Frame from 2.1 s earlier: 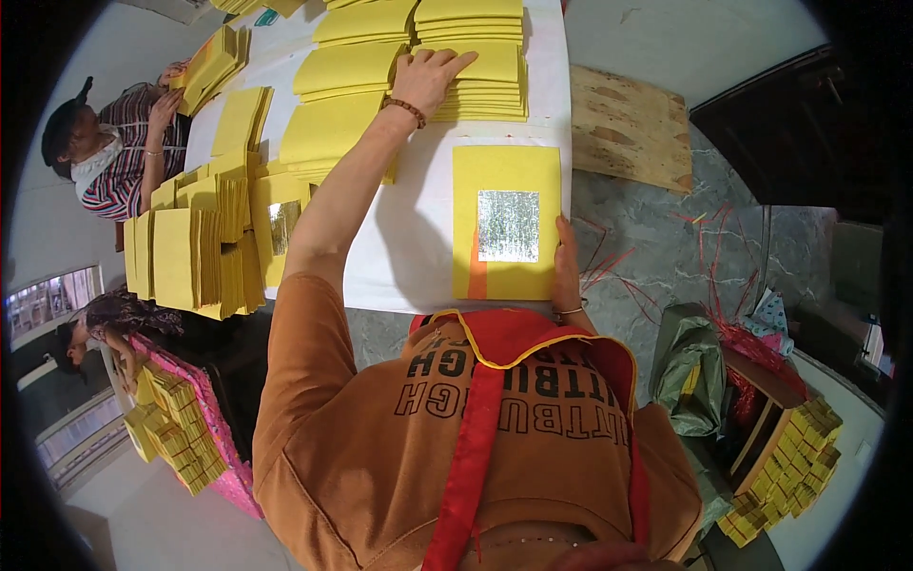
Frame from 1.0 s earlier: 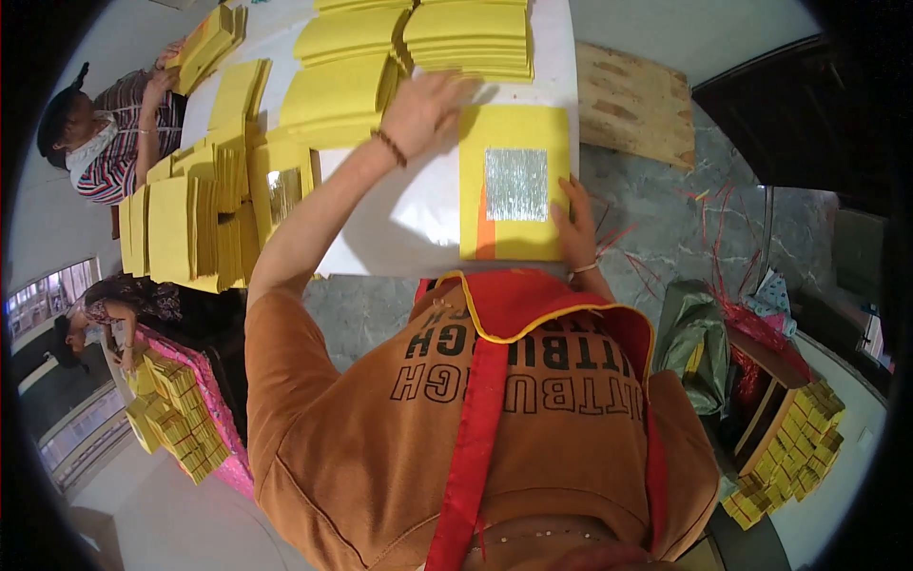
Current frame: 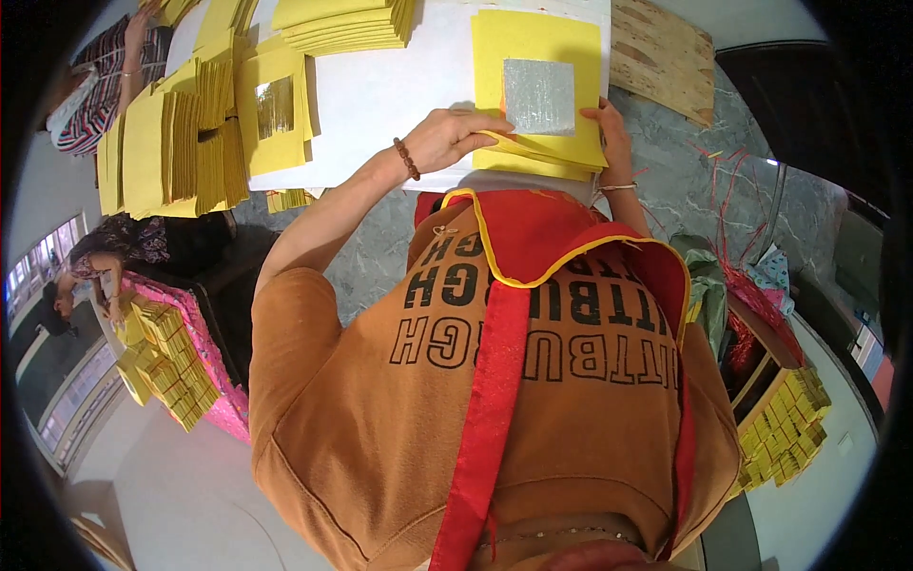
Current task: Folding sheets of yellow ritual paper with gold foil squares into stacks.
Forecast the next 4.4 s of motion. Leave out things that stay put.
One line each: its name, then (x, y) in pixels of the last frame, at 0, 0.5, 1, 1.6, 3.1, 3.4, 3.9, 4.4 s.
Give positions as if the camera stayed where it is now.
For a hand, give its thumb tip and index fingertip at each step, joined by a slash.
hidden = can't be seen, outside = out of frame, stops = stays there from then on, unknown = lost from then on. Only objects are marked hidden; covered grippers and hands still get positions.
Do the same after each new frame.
stack of flat yellow paper with foil squares: (538, 94) (539, 94) (539, 94) (537, 95) (533, 159) stops
left hand: (496, 142)/(506, 130) (484, 143)/(498, 132) (485, 169)/(493, 148) (512, 167)/(493, 91) (489, 139)/(492, 135) (490, 136)/(491, 138) (491, 132)/(491, 138) (494, 148)/(497, 135)
right hand: (603, 111)/(581, 107) (627, 121)/(598, 91) (633, 123)/(596, 94) (583, 127)/(596, 96) (608, 129)/(572, 119) (609, 130)/(570, 121) (611, 132)/(575, 114) (574, 144)/(569, 127)

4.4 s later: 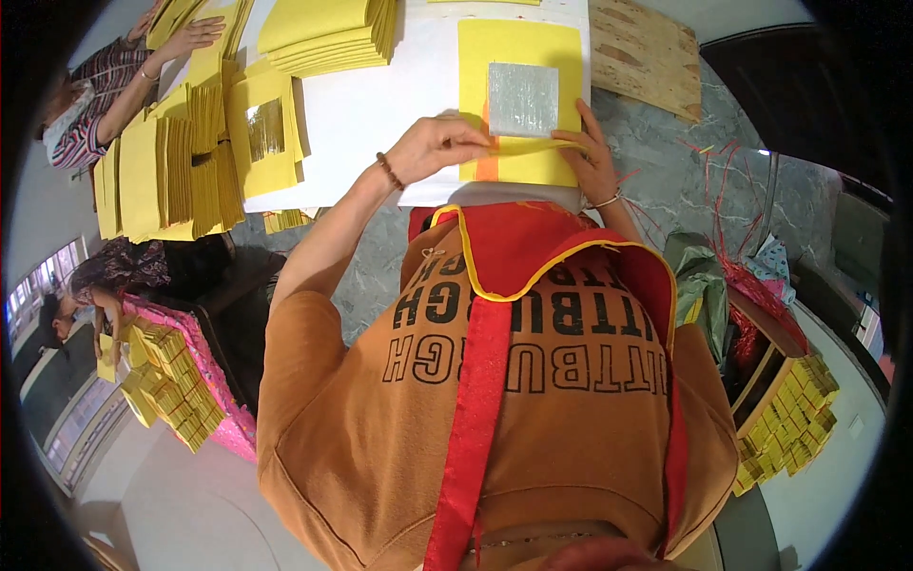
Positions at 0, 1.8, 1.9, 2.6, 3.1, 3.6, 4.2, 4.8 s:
thin bundle of yellow ritual paper: (521, 97) (519, 102) (521, 102) (518, 105) (520, 89) outside stops
left hand: (480, 159)/(483, 146) (467, 110)/(441, 64) (496, 131)/(488, 76) (512, 160)/(534, 130) (510, 120)/(528, 98) outside outside outside
right hand: (561, 149)/(555, 133) (564, 119)/(570, 104) (563, 118)/(570, 103) (564, 142)/(566, 126) (588, 130)/(593, 114) (577, 136)/(578, 123) stops

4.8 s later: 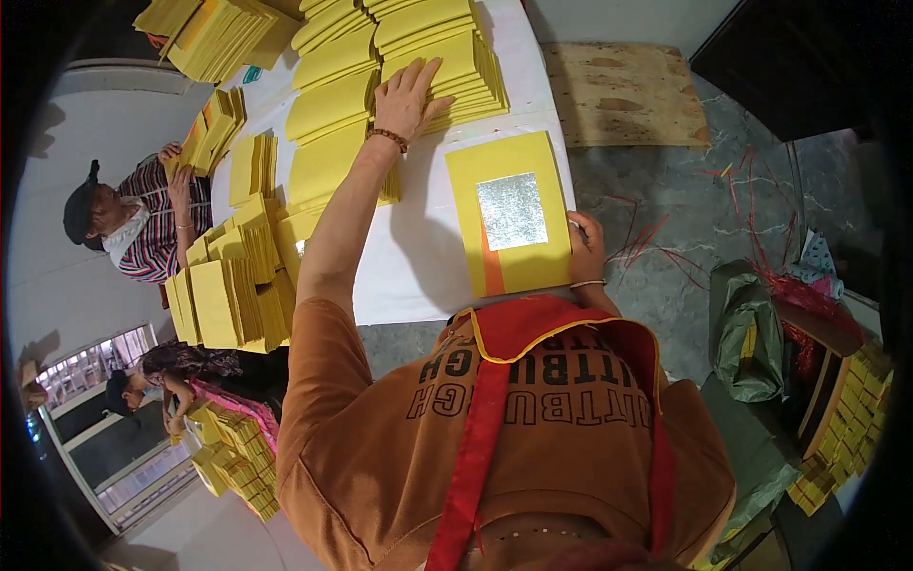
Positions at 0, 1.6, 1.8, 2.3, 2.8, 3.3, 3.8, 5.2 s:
thin bundle of yellow ritual paper: (432, 63) (432, 63) (433, 60) (435, 55) (434, 52) (434, 51) (435, 50) (439, 173)
left hand: (450, 99)/(437, 60) (453, 114)/(463, 95) (453, 120)/(460, 93) (445, 112)/(456, 89) (440, 109)/(454, 87) unknown

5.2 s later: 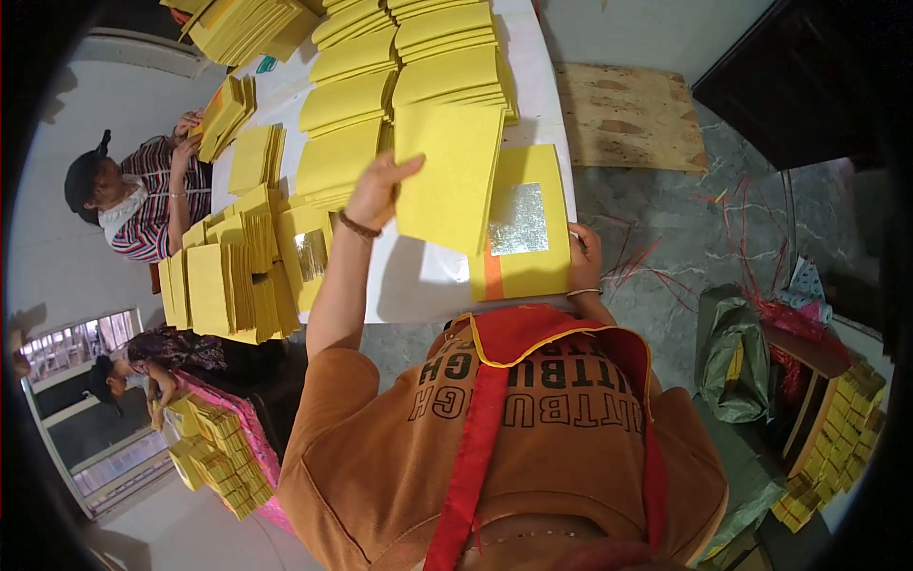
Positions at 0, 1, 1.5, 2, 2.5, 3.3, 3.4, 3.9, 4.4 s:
stack of flat yellow paper with foil squares: (518, 221) (518, 221) (517, 255) (513, 259) (513, 258) (517, 256) (516, 256) (515, 259) (525, 270)
thin bundle of yellow ritual paper: (448, 174) (453, 178) (472, 156) (471, 155) (465, 151) (463, 149) (465, 151) (460, 160) (460, 160)
left hand: (419, 158)/(432, 149) (435, 177)/(439, 167) (483, 178)/(490, 158) (481, 180)/(489, 158) (475, 176)/(485, 154) (467, 177)/(487, 145) (468, 182)/(487, 145) (459, 222)/(457, 214) (499, 259)/(485, 223)
right hand: (568, 239)/(568, 228) (574, 245)/(577, 228) (556, 265)/(573, 240) (556, 272)/(574, 244) (557, 268)/(571, 243) (563, 261)/(571, 243) (565, 261)/(573, 243) (564, 262)/(572, 243) (574, 266)/(582, 246)

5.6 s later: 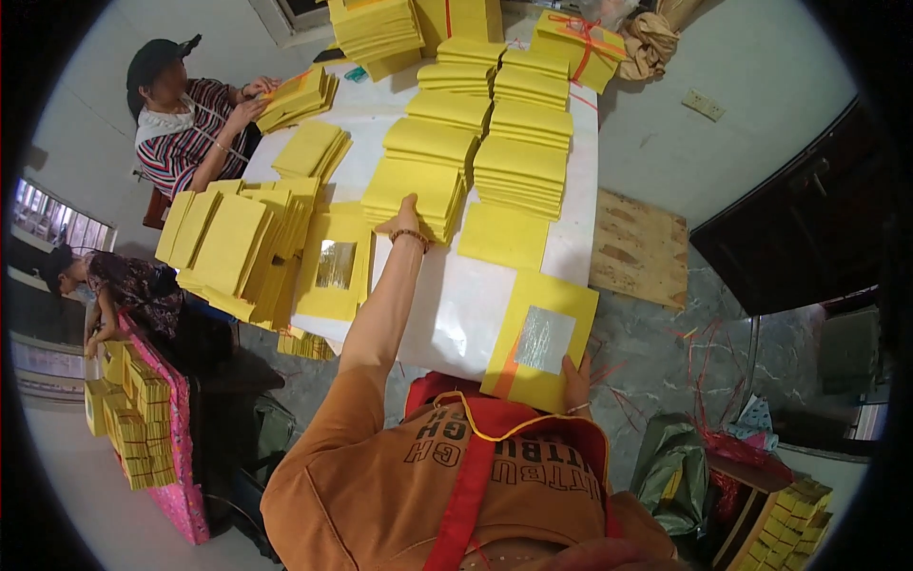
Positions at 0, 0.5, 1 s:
left hand: (414, 197)/(383, 227) (444, 252)/(429, 254) (498, 269)/(513, 246)

